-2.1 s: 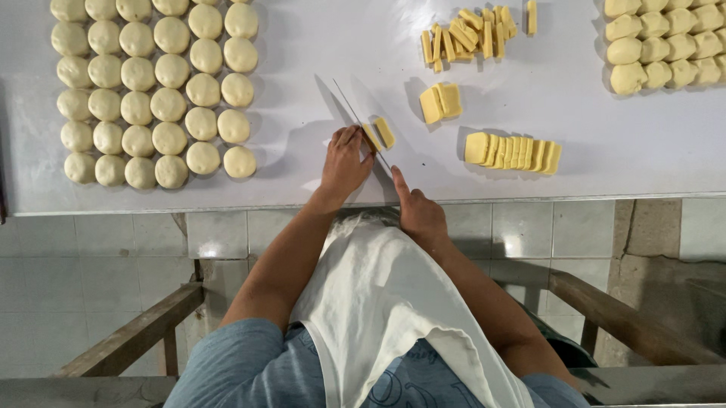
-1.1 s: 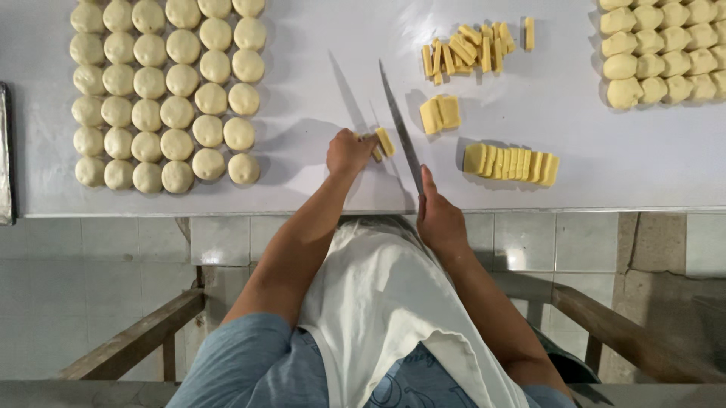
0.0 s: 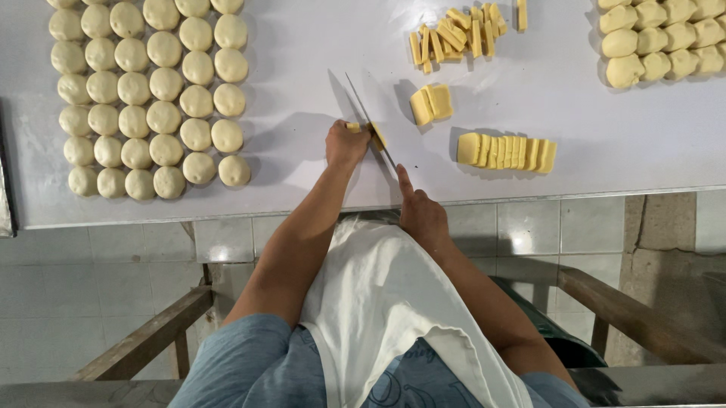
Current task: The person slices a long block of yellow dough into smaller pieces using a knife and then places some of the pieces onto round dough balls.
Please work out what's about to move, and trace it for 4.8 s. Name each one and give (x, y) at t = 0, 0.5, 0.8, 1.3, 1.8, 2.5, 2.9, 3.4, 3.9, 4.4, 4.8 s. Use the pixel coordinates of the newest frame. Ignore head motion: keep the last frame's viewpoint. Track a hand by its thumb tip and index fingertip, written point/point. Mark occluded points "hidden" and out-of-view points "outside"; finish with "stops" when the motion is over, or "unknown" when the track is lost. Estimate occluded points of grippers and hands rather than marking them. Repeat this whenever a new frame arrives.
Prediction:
long kitchen knife: (383, 147) (381, 151) (428, 154) (478, 154) (519, 174) (450, 147) (390, 145) (383, 151) (381, 150) (378, 148) (375, 154)
yellow dough slice: (368, 135) (366, 140) (368, 141) (402, 121) (445, 59) (384, 65) stops
yellow dough slice: (421, 108) (421, 108) (421, 108) (421, 108) (421, 108) (390, 124) (374, 135) stops
left hand: (371, 130)/(354, 131) (368, 136)/(365, 138) (367, 133)/(365, 136) (400, 125)/(388, 121) (444, 43)/(433, 56) (393, 144)/(382, 108) (375, 154)/(358, 122) (374, 156)/(361, 126) (374, 157)/(358, 124) (369, 159)/(352, 125) (365, 158)/(351, 130)
right hand: (408, 205)/(405, 166) (400, 201)/(403, 168) (430, 192)/(443, 160) (470, 201)/(492, 171) (503, 215)/(528, 191) (459, 197)/(469, 165) (414, 196)/(411, 160) (407, 203)/(404, 165) (404, 206)/(404, 164) (403, 198)/(402, 163) (401, 201)/(396, 166)

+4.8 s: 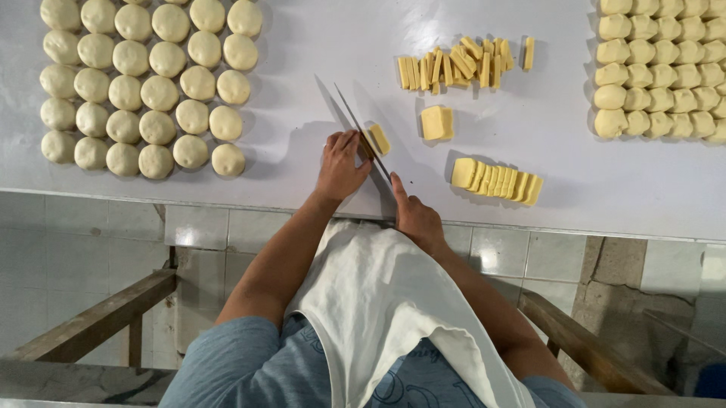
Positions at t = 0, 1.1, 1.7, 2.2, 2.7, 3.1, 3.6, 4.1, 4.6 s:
long kitchen knife: (378, 159) (414, 159) (388, 154) (384, 155) (383, 154) (382, 157) (430, 157) (492, 161) (547, 170)
yellow dough slice: (374, 142) (373, 140) (360, 143) (365, 137) (364, 133) (363, 137) (364, 134) (380, 96) (405, 43)
left hand: (366, 162)/(356, 132) (365, 141)/(355, 151) (349, 136)/(350, 133) (368, 138)/(352, 137) (369, 138)/(353, 136) (365, 138)/(361, 141) (370, 134)/(357, 137) (388, 98)/(375, 95) (388, 188)/(384, 197)
right hand: (398, 208)/(397, 173) (418, 202)/(428, 171) (406, 203)/(407, 171) (402, 206)/(403, 172) (406, 210)/(404, 171) (398, 203)/(402, 174) (430, 195)/(444, 165) (486, 199)/(505, 170) (554, 202)/(568, 181)

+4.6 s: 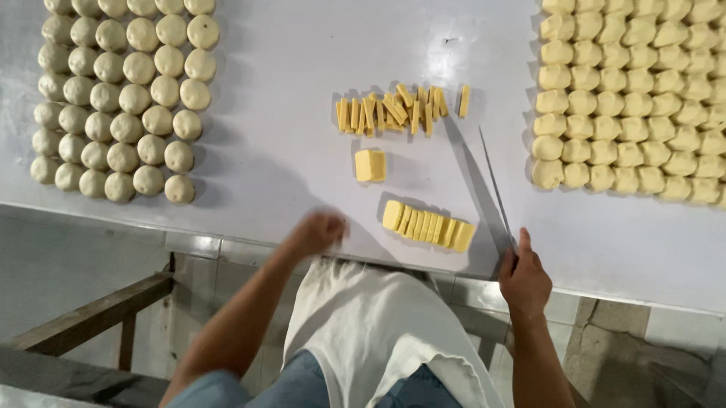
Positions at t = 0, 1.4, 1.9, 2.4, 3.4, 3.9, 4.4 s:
long kitchen knife: (504, 215) (518, 198) (525, 203) (518, 203) (508, 195) (508, 176) (488, 217)
left hand: (342, 224)/(340, 233) (381, 273)/(378, 281) (386, 273)/(382, 284) (389, 265)/(384, 277) (378, 227)/(370, 243) (328, 177)/(320, 200) (369, 179)/(361, 131)
right hand: (509, 250)/(525, 229) (510, 238)/(538, 224) (521, 242)/(546, 227) (519, 243)/(543, 229) (510, 232)/(536, 219) (510, 206)/(541, 190) (459, 253)/(472, 242)

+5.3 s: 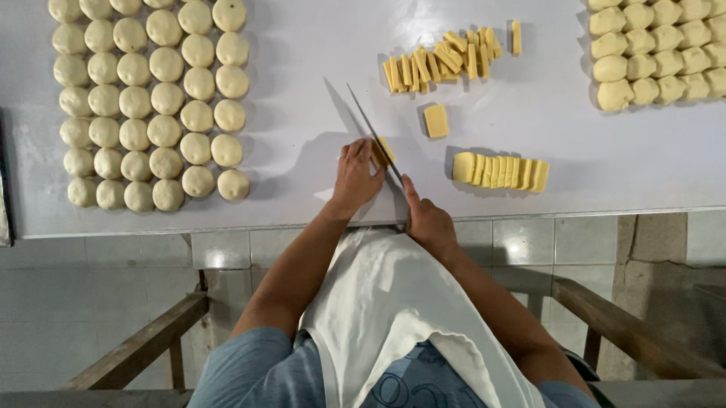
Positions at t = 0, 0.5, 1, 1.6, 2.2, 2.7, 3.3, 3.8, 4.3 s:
yellow dough slice: (382, 152) (381, 151) (379, 153) (378, 153) (378, 151) (365, 155) (372, 153) stops
left hand: (381, 169)/(371, 139) (379, 170)/(368, 141) (378, 173)/(367, 141) (371, 172)/(360, 145) (372, 169)/(354, 147) (354, 155)/(355, 151) (365, 152)/(362, 153) (372, 148)/(357, 146) (375, 151)/(365, 156)

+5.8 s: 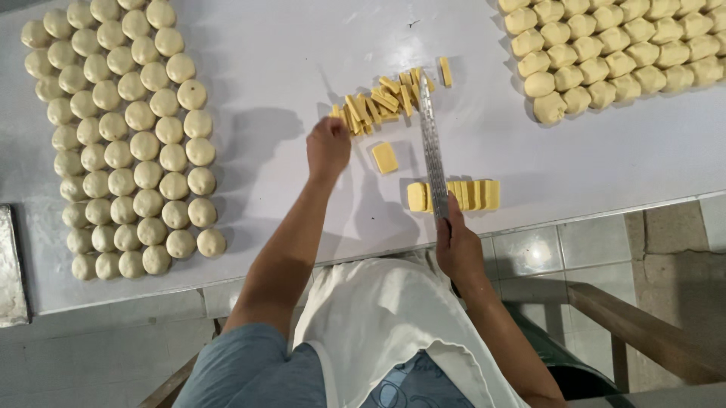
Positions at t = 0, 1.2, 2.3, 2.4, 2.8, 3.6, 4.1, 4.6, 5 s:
long kitchen knife: (436, 176) (344, 201) (359, 211) (360, 210) (344, 205) (334, 206) (334, 215) (375, 198) (359, 198)
yellow dough slice: (385, 158) (340, 188) (331, 195) (330, 196) (329, 187) (329, 188) (330, 190) (339, 191) (332, 193)
left hand: (347, 132)/(347, 134) (340, 204)/(324, 180) (336, 209)/(310, 184) (333, 210)/(304, 185) (327, 207)/(302, 184) (323, 208)/(306, 186) (317, 195)/(314, 194) (324, 187)/(315, 196) (321, 184)/(320, 185)
right hand: (439, 224)/(452, 194) (375, 248)/(366, 215) (378, 242)/(374, 213) (378, 243)/(376, 214) (370, 244)/(362, 214) (372, 248)/(357, 217) (361, 247)/(353, 217) (390, 236)/(392, 204) (388, 242)/(383, 211)

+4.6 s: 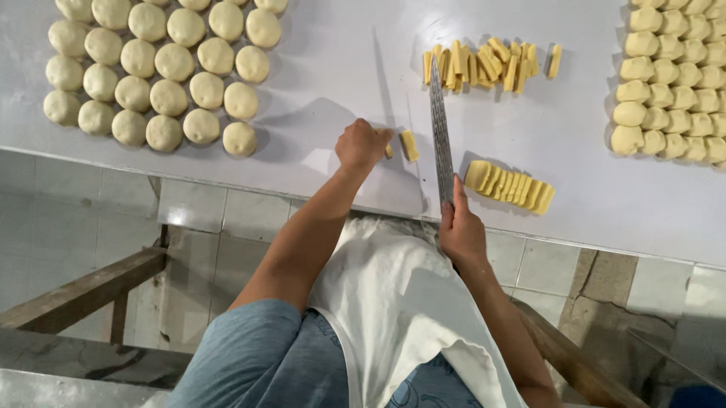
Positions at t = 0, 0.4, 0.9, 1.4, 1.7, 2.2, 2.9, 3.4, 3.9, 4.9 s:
long kitchen knife: (444, 164) (424, 159) (418, 161) (417, 160) (415, 157) (436, 170) (540, 174) (551, 179) (546, 172) (482, 162)
yellow dough slice: (394, 145) (388, 145) (403, 145) (404, 144) (405, 142) (390, 147) (433, 106) (468, 67) hidden hidden
yellow dough slice: (476, 175) (476, 175) (476, 175) (476, 175) (476, 175) (476, 175) (476, 175) (476, 175) (476, 175) (431, 136)
left hand: (386, 135)/(370, 142) (387, 130)/(382, 131) (406, 143)/(389, 141) (400, 145)/(387, 140) (404, 143)/(391, 143) (386, 137)/(386, 138) (446, 99)/(436, 97) (487, 95)/(473, 68) (481, 195)/(498, 154) (422, 153)/(425, 119)
right hand: (445, 207)/(458, 176) (436, 212)/(444, 181) (431, 215)/(436, 182) (429, 222)/(434, 183) (421, 220)/(435, 182) (437, 213)/(451, 184) (514, 219)/(544, 197) (527, 218)/(558, 196) (523, 223)/(549, 203) (471, 212)/(484, 191)

